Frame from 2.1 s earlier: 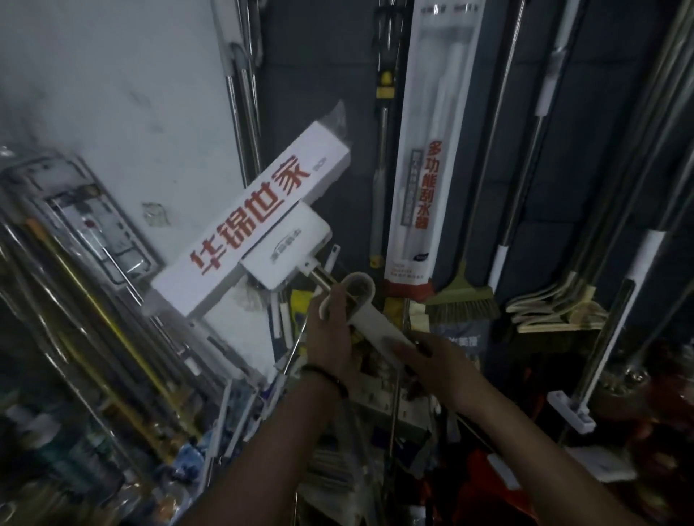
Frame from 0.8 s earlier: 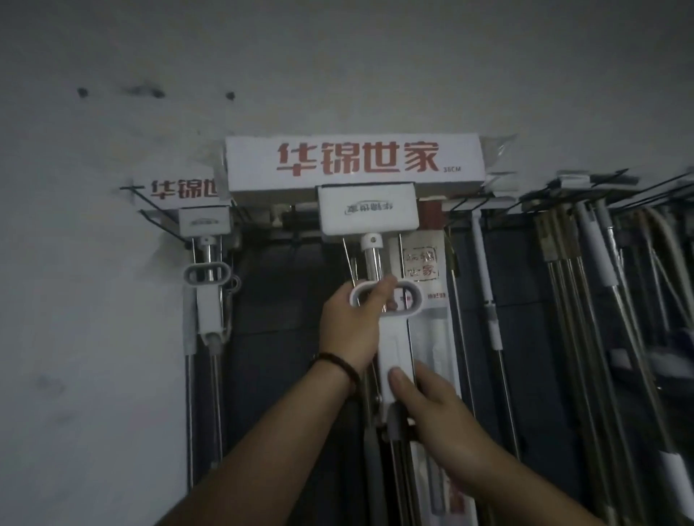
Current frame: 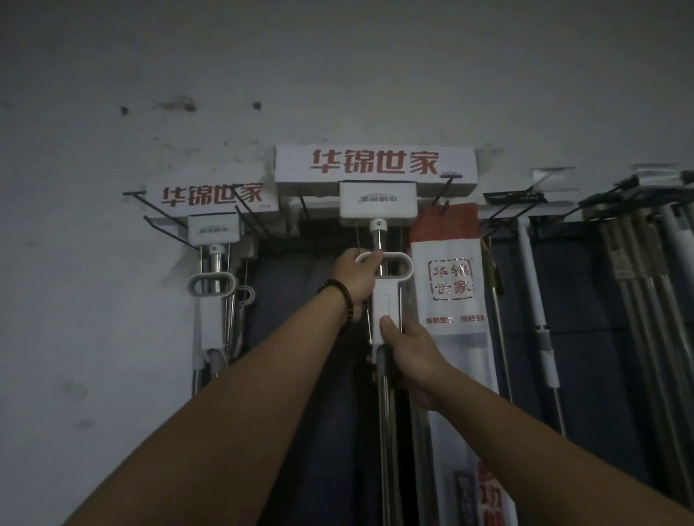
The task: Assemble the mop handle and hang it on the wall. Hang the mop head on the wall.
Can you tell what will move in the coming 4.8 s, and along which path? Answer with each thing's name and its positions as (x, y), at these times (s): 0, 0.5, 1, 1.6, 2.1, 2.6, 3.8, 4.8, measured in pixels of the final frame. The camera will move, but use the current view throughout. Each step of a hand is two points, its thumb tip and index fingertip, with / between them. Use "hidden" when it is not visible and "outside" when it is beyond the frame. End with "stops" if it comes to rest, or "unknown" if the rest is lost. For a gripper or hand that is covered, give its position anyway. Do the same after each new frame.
wide sponge mop with white boxed head: (385, 314) (388, 322) (383, 332) outside stops
left hand: (377, 253)/(377, 260) (383, 269)/(385, 276) (380, 294)/(385, 298) (360, 481)/(368, 473) outside unknown
right hand: (384, 319)/(372, 321) (394, 324)/(387, 333) (385, 349)/(392, 345) (372, 500)/(370, 496) outside unknown

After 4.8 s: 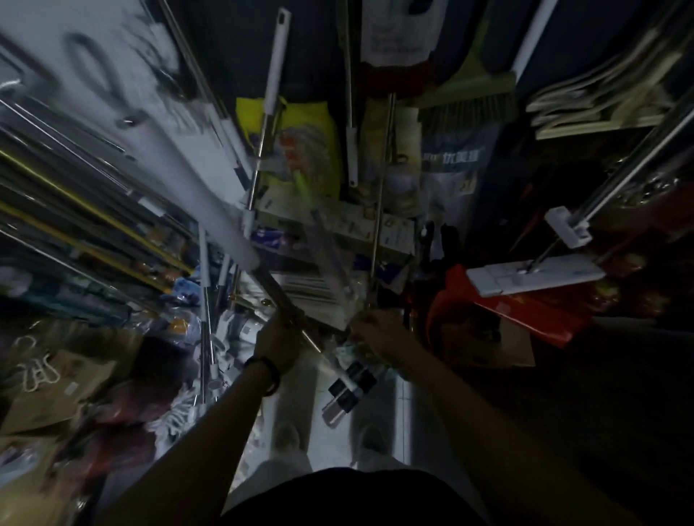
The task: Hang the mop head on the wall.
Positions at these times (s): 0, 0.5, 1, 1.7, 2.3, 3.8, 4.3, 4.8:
floor squeegee with gray and black head: (280, 300) (259, 313) (254, 301) (444, 101) hidden hidden hidden outside
left hand: (300, 324)/(302, 316) (256, 277)/(262, 278) (208, 266)/(233, 279) (405, 208)/(424, 135) outside unknown
right hand: (349, 321)/(350, 332) (375, 312)/(365, 328) (387, 264)/(384, 263) (419, 145)/(426, 171) outside unknown

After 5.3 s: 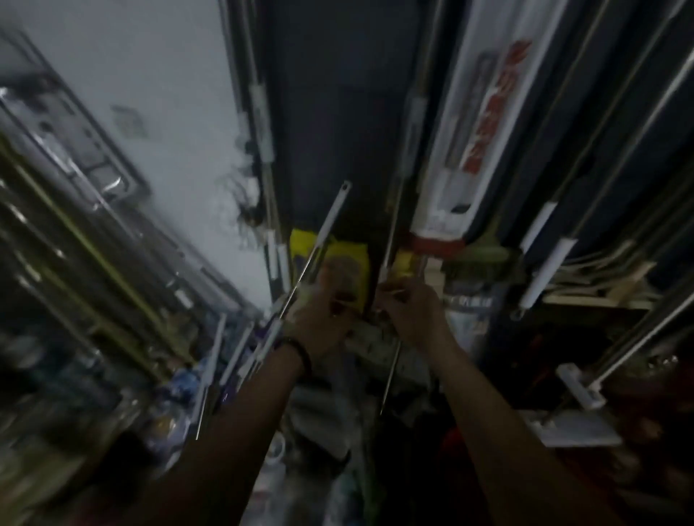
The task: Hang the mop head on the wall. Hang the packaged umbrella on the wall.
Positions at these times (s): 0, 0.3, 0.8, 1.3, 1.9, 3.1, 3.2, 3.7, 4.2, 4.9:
purple and green mop in plastic wrap: (349, 401) (349, 401) (349, 401) (347, 391) (341, 399) (337, 417) (340, 418) (334, 384) (323, 303) (312, 92)
left hand: (353, 312)/(349, 299) (265, 386)/(265, 381) (259, 396)/(257, 392) (286, 356)/(286, 357) (286, 364)/(289, 367) unknown
right hand: (379, 298)/(380, 298) (316, 368)/(317, 377) (313, 367)/(314, 371) (326, 323)/(341, 315) (314, 312)/(330, 309) (313, 345)/(321, 339) (318, 353)/(324, 349) (304, 304)/(318, 296) (292, 177)/(311, 201) outside

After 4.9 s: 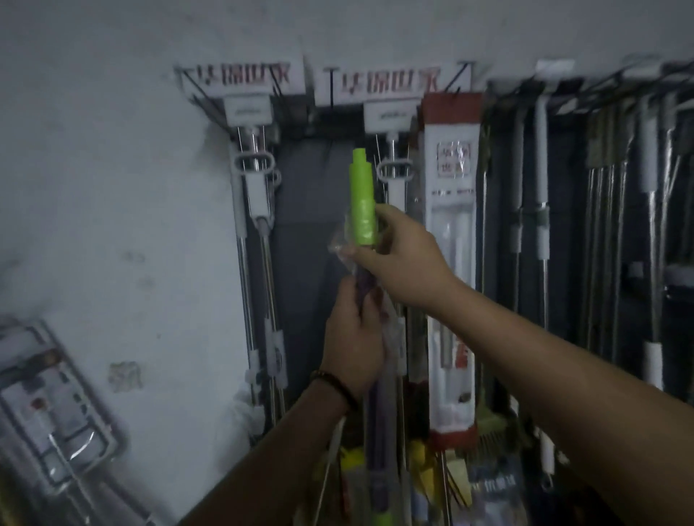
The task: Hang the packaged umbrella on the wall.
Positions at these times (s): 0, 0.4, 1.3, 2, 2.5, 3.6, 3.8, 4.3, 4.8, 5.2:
purple and green mop in plastic wrap: (375, 358) (367, 248) (353, 182) (342, 219) (339, 212) (356, 198) (358, 208) (353, 215) (353, 223) (353, 225)
left hand: (369, 290)/(379, 281) (361, 153)/(367, 138) (341, 51)/(345, 59) (341, 166)/(337, 148) (337, 166)/(334, 151) (349, 147)/(349, 141) (346, 168)/(353, 163) (349, 179)/(346, 168) (348, 186)/(346, 174) (347, 185)/(348, 183)
right hand: (344, 246)/(358, 213) (348, 125)/(356, 86) (334, 39)/(351, 8) (326, 139)/(337, 104) (326, 141)/(333, 104) (342, 122)/(334, 94) (343, 143)/(335, 116) (340, 155)/(338, 129) (342, 168)/(336, 151) (341, 173)/(336, 156)

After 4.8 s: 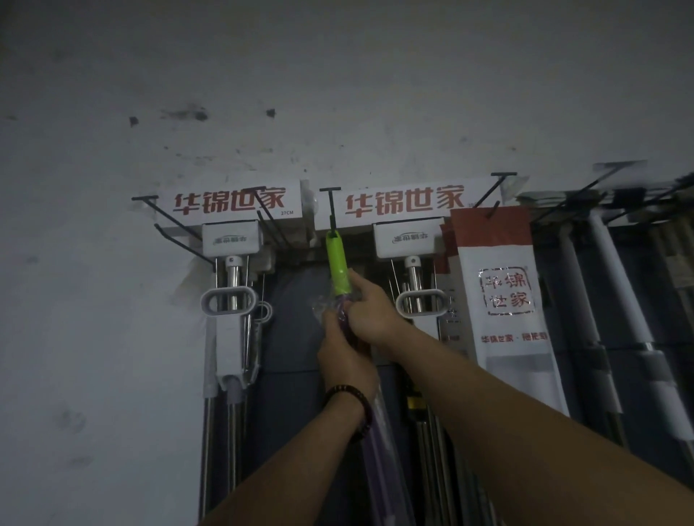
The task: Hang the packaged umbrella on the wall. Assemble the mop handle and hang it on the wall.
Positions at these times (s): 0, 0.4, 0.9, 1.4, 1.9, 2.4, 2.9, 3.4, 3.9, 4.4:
purple and green mop in plastic wrap: (367, 390) (367, 387) (370, 407) outside stops
left hand: (357, 330)/(353, 314) (356, 324)/(357, 323) (364, 353)/(344, 341) outside unknown
right hand: (348, 305)/(340, 282) (347, 309)/(341, 286) (348, 321)/(352, 287) outside unknown

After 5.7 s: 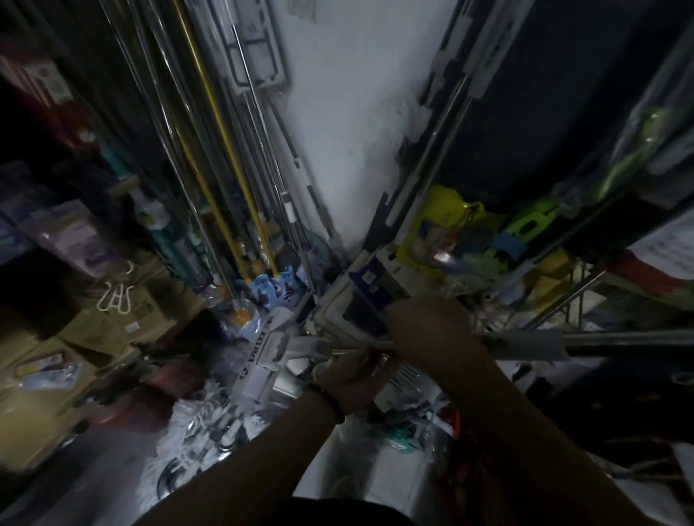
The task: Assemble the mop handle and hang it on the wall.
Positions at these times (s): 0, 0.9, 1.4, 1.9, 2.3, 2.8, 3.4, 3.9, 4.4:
narrow sponge mop with white boxed head: (445, 345) (407, 283) (444, 178) outside hidden hidden outside outside outside
left hand: (370, 350)/(390, 349) (336, 226)/(355, 236) (412, 144)/(409, 124) outside unknown
right hand: (402, 320)/(401, 318) (431, 310)/(436, 335) (412, 105)/(415, 92) outside unknown

